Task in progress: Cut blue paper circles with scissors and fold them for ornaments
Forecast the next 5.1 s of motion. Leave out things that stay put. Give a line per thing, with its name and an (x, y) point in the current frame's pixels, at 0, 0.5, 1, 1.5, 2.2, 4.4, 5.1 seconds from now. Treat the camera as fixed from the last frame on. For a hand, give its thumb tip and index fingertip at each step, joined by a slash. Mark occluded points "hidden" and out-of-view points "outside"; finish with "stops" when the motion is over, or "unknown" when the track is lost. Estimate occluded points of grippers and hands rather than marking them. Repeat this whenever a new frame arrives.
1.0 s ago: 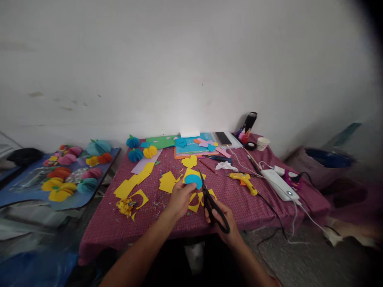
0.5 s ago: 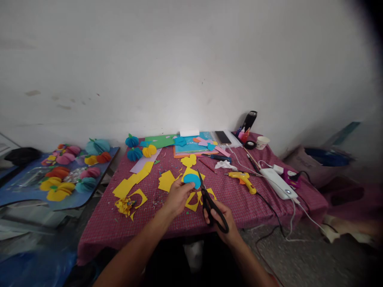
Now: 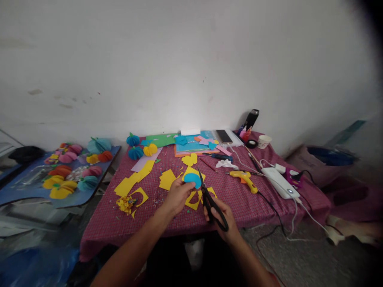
left hand: (196, 183)/(195, 181) (197, 183)/(196, 181) (198, 184)/(196, 182) (196, 185)/(195, 181) (196, 185)/(195, 182) (195, 189)/(194, 186) (194, 191)/(196, 187)

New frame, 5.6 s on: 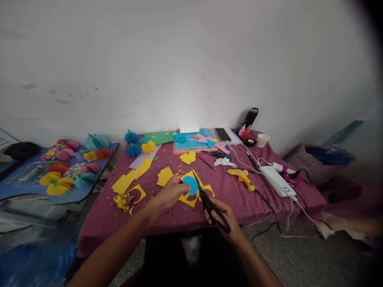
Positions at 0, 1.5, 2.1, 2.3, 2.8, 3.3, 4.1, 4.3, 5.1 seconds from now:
blue paper circle stacked on yellow paper: (190, 185) (190, 189) (191, 190) (191, 190) (190, 192) (190, 193) (189, 194) (189, 190) (187, 186)
left hand: (191, 189)/(192, 186) (191, 194)/(194, 190) (191, 194)/(194, 190) (191, 195)/(195, 190) (191, 196)/(194, 192) (189, 198)/(192, 196) (189, 198)/(191, 197) (190, 194)/(191, 191) (191, 189)/(190, 185)

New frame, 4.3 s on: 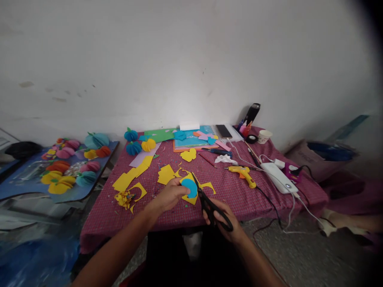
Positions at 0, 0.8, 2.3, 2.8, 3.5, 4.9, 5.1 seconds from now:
black scissors: (206, 203) (206, 201) (204, 201) (206, 205) (212, 213) (211, 197) (208, 200)
blue paper circle stacked on yellow paper: (189, 187) (188, 183) (187, 182) (186, 176) (186, 183) (180, 174) (180, 175)
left hand: (191, 192)/(192, 189) (192, 186)/(191, 183) (190, 186)/(189, 182) (190, 178)/(187, 176) (187, 187)/(189, 183) (184, 177)/(180, 176) (183, 178)/(180, 177)
right hand: (215, 212)/(203, 203) (210, 209)/(202, 201) (209, 210)/(202, 202) (213, 222)/(204, 208) (221, 226)/(210, 213) (209, 207)/(208, 192) (214, 216)/(206, 202)

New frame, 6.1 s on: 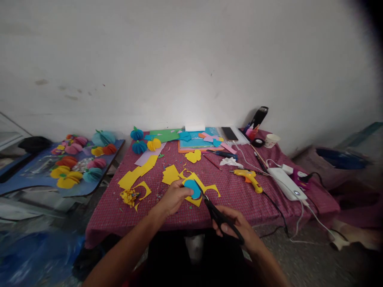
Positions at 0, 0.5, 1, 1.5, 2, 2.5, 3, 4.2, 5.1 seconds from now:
blue paper circle stacked on yellow paper: (193, 188) (195, 193) (195, 194) (195, 196) stops
left hand: (194, 193)/(194, 189) (195, 198)/(197, 193) (194, 198)/(197, 195) (196, 201)/(198, 198) (194, 202)/(196, 201) (194, 203)/(197, 202) stops

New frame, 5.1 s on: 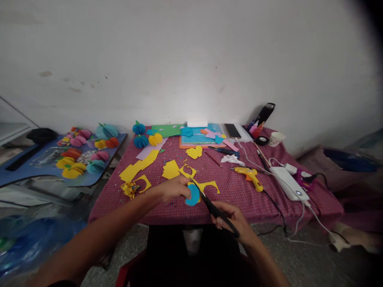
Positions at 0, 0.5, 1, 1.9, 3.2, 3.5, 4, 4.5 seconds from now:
black scissors: (211, 207) (210, 209) (217, 187) (222, 188) (226, 189) (217, 200) (205, 203) (205, 207)
blue paper circle stacked on yellow paper: (193, 194) (189, 191) (185, 183) (192, 189) (181, 179) (185, 178) stops
left hand: (191, 198)/(195, 199) (188, 196)/(190, 196) (183, 187)/(185, 186) (192, 192)/(191, 191) (181, 179)/(178, 180) (185, 178)/(182, 180) stops
right hand: (216, 221)/(208, 207) (220, 222)/(209, 210) (222, 196)/(223, 186) (194, 189)/(198, 192) (233, 199)/(229, 188) (230, 214)/(222, 202) (215, 228)/(206, 203) (216, 227)/(204, 205)

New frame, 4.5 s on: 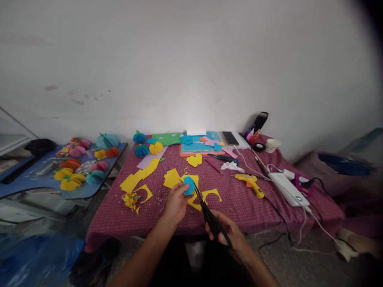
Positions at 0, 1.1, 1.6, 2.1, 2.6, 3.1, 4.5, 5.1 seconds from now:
black scissors: (209, 215) (210, 205) (210, 204) (209, 205) (209, 205) (209, 204) (210, 206) (211, 206)
blue paper circle stacked on yellow paper: (189, 186) (195, 192) (195, 192) stops
left hand: (189, 185)/(186, 187) (196, 192)/(193, 194) (195, 192)/(192, 195) (195, 193)/(192, 196) (194, 193)/(191, 196) stops
right hand: (221, 237)/(207, 214) (216, 216)/(208, 207) (217, 218)/(209, 206) (216, 218)/(209, 207) (215, 219)/(208, 208) (215, 217)/(208, 207) (216, 218)/(209, 208) (218, 217)/(210, 210)

